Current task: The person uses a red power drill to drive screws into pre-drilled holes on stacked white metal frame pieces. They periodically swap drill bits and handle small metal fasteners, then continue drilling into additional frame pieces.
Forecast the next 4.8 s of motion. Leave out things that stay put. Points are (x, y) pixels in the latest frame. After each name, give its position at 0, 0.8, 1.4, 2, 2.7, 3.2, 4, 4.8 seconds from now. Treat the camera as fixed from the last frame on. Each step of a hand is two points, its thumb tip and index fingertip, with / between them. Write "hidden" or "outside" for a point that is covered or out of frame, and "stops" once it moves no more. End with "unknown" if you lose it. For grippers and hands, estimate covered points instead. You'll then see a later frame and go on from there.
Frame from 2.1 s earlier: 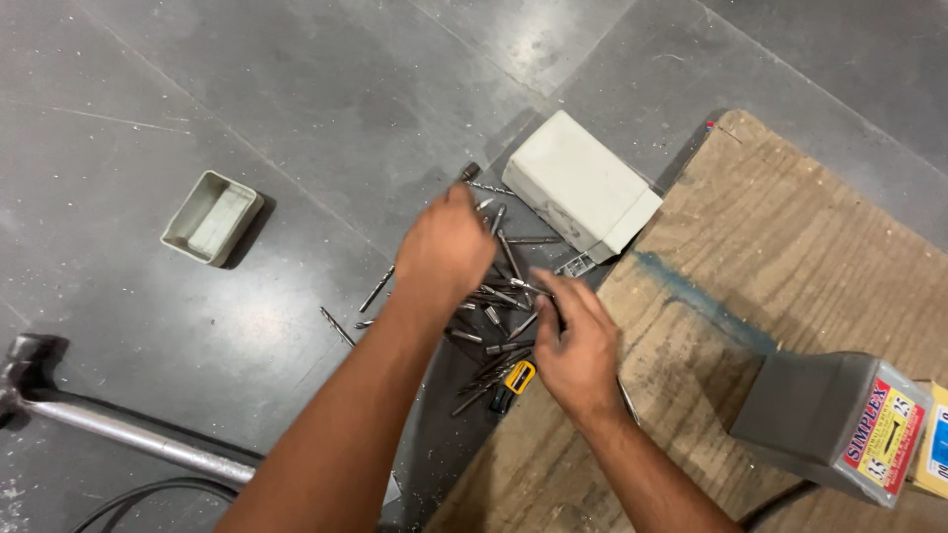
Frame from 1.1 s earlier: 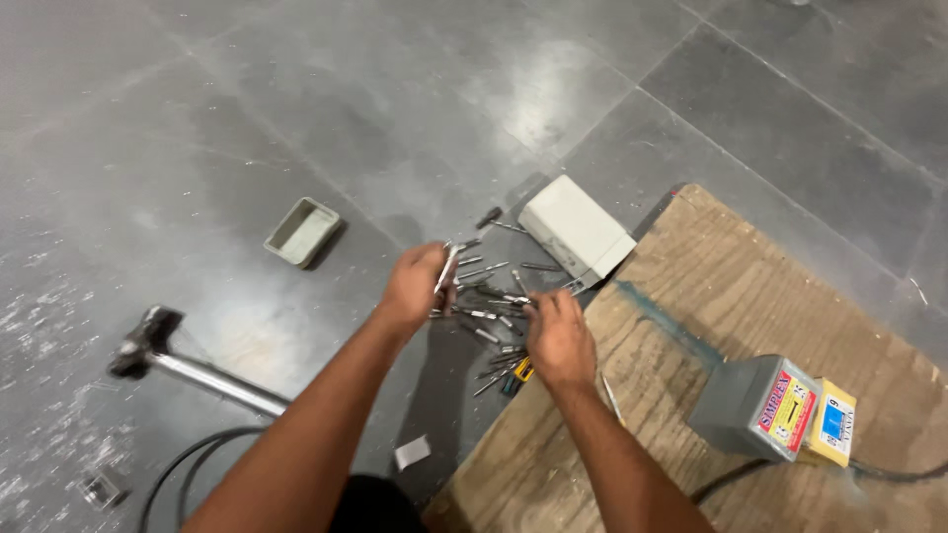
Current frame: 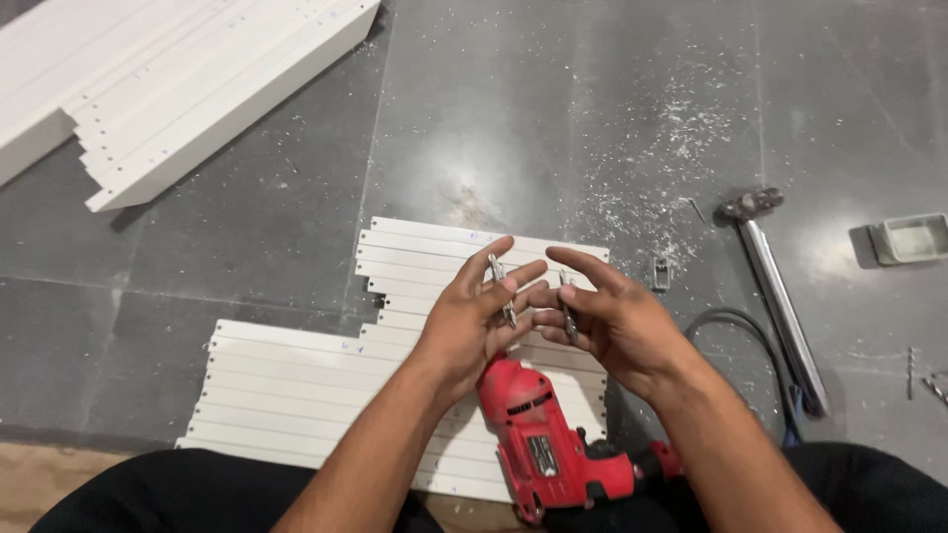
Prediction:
silver double-ended screwdriver bit: (502, 290) (489, 318) stops
bunch of silver screwdriver bits: (567, 305) (539, 287) (524, 282) (527, 280) (530, 281) (530, 282) (522, 283) (522, 284)
left hand: (503, 275)/(511, 248) (484, 290)/(508, 281) (486, 314)/(504, 269) (484, 319)/(502, 265) (483, 315)/(503, 267) (483, 314)/(503, 268) (490, 315)/(499, 266) (494, 317)/(502, 270)
right hand: (565, 284)/(544, 263) (565, 249)/(518, 267) (566, 232)/(512, 257) (572, 234)/(516, 260) (576, 233)/(513, 267) (581, 232)/(514, 264) (576, 228)/(509, 262) (575, 227)/(509, 263)

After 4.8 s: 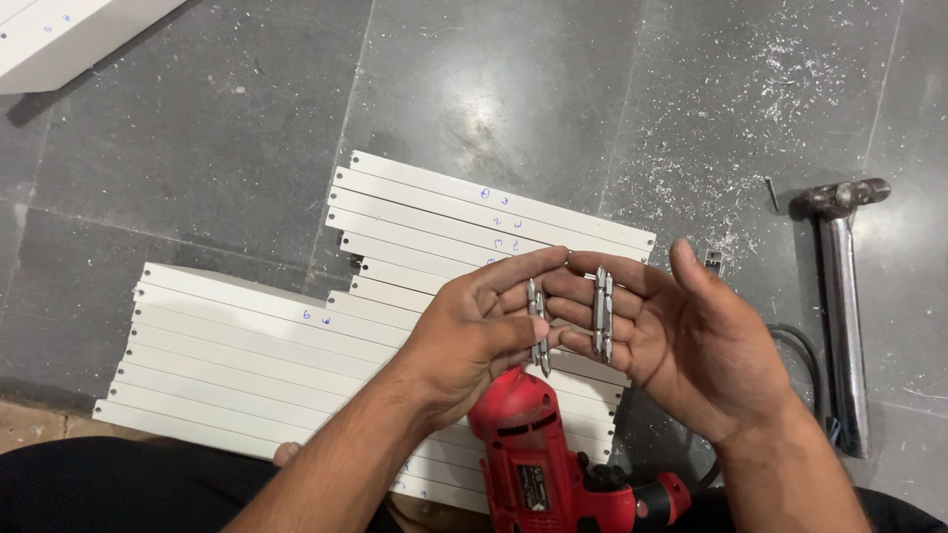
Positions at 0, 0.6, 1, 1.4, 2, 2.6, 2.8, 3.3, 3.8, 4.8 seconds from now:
silver double-ended screwdriver bit: (538, 326) (535, 327) (534, 330) (533, 331) (536, 324) (537, 365) (529, 387) (433, 299) (418, 266) (488, 246)
bunch of silver screwdriver bits: (603, 314) (606, 315) (604, 317) (598, 318) (608, 324) outside outside outside outside outside
red power drill: (532, 462) (532, 462) (532, 462) (532, 462) (532, 462) (532, 462) (532, 462) (532, 462) (532, 462) (535, 434)
left hand: (543, 330)/(557, 262) (538, 333)/(559, 263) (537, 335)/(554, 266) (535, 333)/(552, 265) (543, 330)/(553, 259) (542, 387)/(575, 314) (545, 392)/(567, 318) (426, 303)/(428, 283) (409, 255)/(441, 250) (482, 226)/(498, 217)
right hand: (682, 236)/(571, 259) (682, 240)/(568, 262) (668, 249)/(567, 266) (596, 315)/(565, 272) (611, 286)/(577, 274) (557, 398)/(528, 359) (601, 408)/(585, 366) outside (638, 383)/(659, 342) (538, 531)/(586, 405)

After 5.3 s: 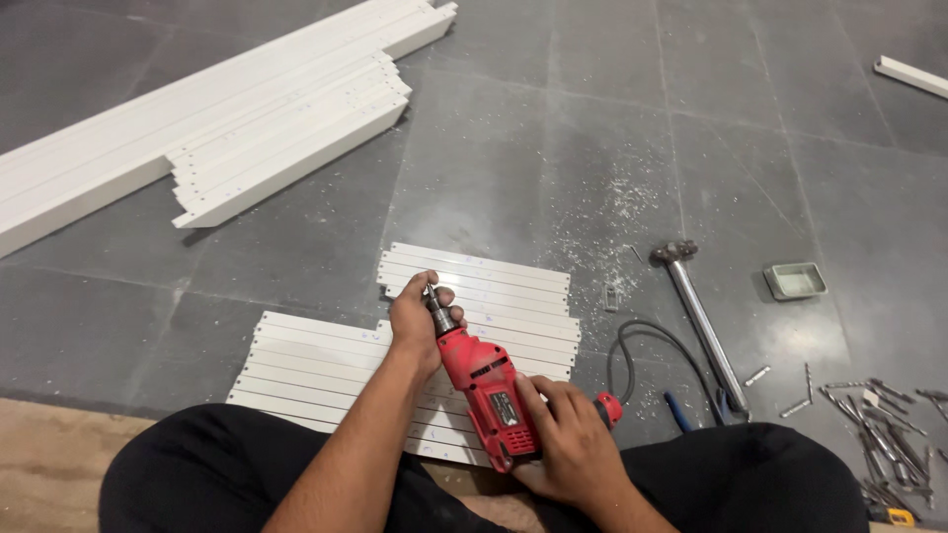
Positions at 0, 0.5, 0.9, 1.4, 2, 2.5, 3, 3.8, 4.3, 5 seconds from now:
silver double-ended screwdriver bit: (430, 289) (429, 286) (432, 286) (429, 290) (431, 288) (423, 293) (420, 287) (415, 288) (416, 285) (408, 299)
left hand: (421, 276)/(433, 282) (417, 265)/(434, 277) (417, 261)/(439, 278) (413, 263)/(434, 283) (411, 262)/(436, 280) (407, 266)/(431, 286) (399, 263)/(438, 262) (471, 308)/(467, 316) (469, 308)/(466, 316) (461, 313)/(461, 324)
right hand: (511, 460)/(523, 376) (519, 461)/(532, 366) (514, 462)/(537, 371) (514, 451)/(533, 373) (521, 452)/(535, 369) (516, 447)/(522, 373) (525, 438)/(522, 374) (524, 439)/(522, 375) (528, 437)/(517, 373) (535, 430)/(508, 380)

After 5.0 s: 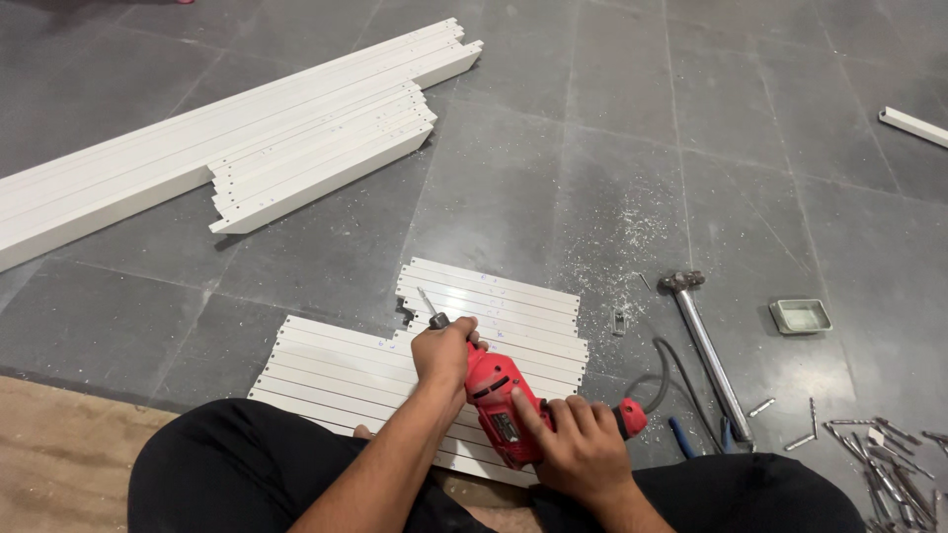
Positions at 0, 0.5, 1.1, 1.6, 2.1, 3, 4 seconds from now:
silver double-ended screwdriver bit: (427, 301) (485, 258) (556, 270) (612, 280) stops
red power drill: (501, 404) (522, 368) (609, 356) (616, 376) stops
grey plastic flip-lid screw box: hidden hidden hidden outside outside outside (697, 303)
left hand: (472, 319)/(472, 330) (471, 312)/(459, 302) (467, 337)/(442, 302) unknown
right hand: (541, 436)/(518, 386) (546, 423)/(550, 358) (628, 406)/(626, 341) (675, 405)/(702, 364) outside outside (685, 327)/(697, 292)

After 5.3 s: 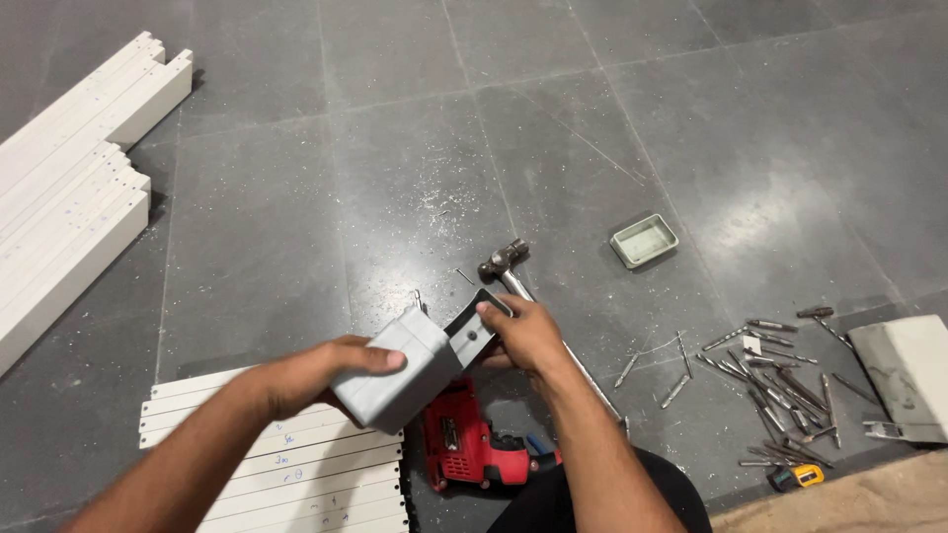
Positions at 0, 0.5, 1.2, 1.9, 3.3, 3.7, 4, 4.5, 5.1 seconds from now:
grey plastic flip-lid screw box: (410, 366) (405, 359) (445, 326) (455, 279) stops
yellow cardboard screw box: outside outside outside outside outside outside outside outside (722, 359)
left hand: (399, 363)/(397, 369) (406, 346)/(386, 367) (379, 347)/(442, 295) (415, 201)/(429, 215) (448, 364)/(432, 331) (446, 365)/(434, 332) (447, 369)/(436, 336) (436, 428)/(422, 383) (502, 427)/(453, 325)
right hand: (483, 306)/(483, 301) (477, 309)/(475, 307) (551, 290)/(546, 270) (515, 341)/(530, 320) (520, 336)/(526, 323) (524, 273)/(539, 272) (497, 297)/(506, 283) outside (723, 368)/(773, 310)

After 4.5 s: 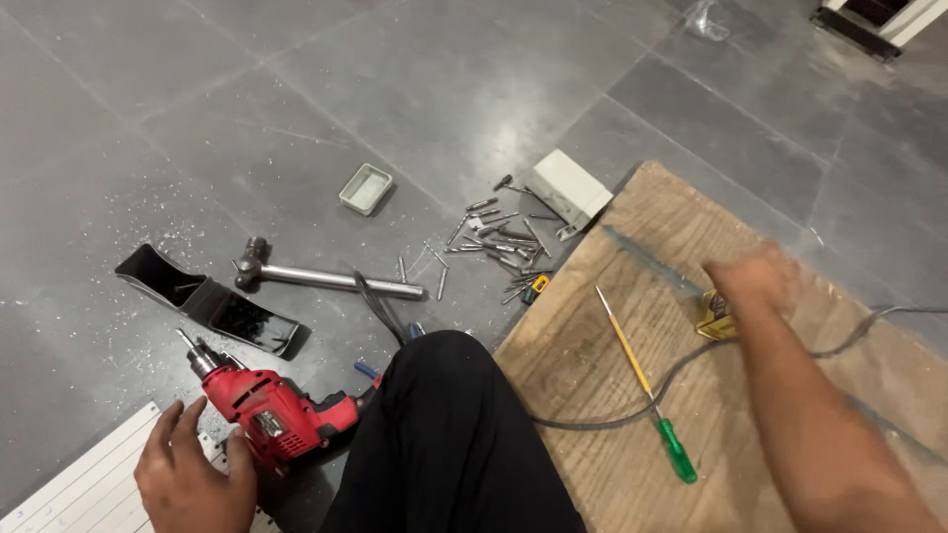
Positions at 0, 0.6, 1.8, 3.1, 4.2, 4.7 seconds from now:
yellow cardboard screw box: (720, 315) (420, 229) (64, 336) (78, 333) (116, 326) (116, 326)
left hand: (240, 430)/(200, 399) (283, 381)/(178, 320) (118, 343)/(21, 337) (10, 336)/(6, 300) outside outside
right hand: (693, 265)/(742, 251) (434, 244)/(450, 189) (41, 307)/(37, 281) (40, 328)/(55, 302) (104, 300)/(79, 271) (266, 349)/(261, 324)

